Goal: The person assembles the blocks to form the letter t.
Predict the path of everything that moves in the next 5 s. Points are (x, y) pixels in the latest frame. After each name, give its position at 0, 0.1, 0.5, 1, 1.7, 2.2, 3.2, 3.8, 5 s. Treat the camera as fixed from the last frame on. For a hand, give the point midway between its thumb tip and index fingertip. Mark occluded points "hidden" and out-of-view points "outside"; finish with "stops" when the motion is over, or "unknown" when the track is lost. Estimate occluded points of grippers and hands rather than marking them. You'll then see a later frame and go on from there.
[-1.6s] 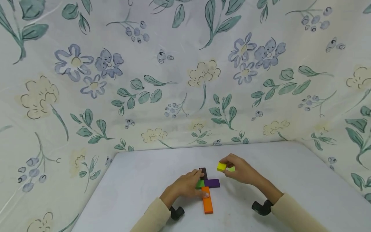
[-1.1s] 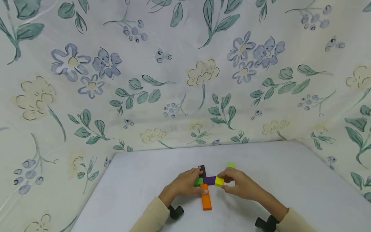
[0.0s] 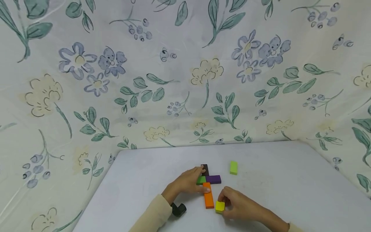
yellow cube block: (220, 207) (220, 209) (219, 212) stops
right hand: (217, 209) (217, 211) (217, 215) stops

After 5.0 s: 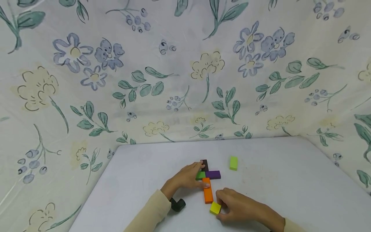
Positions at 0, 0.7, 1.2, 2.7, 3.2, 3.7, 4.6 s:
lime green rectangular block: (234, 163) (234, 163) (234, 163) (232, 158) (235, 161) (237, 171) (236, 196)
right hand: (214, 212) (224, 199) (232, 163) (228, 161) (230, 165) (231, 175) (231, 201)

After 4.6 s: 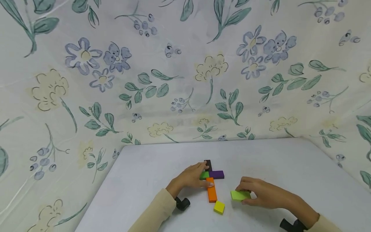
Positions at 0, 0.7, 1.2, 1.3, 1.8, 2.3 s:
lime green rectangular block: (241, 195) (238, 208) stops
right hand: (235, 200) (232, 213) (230, 213) stops

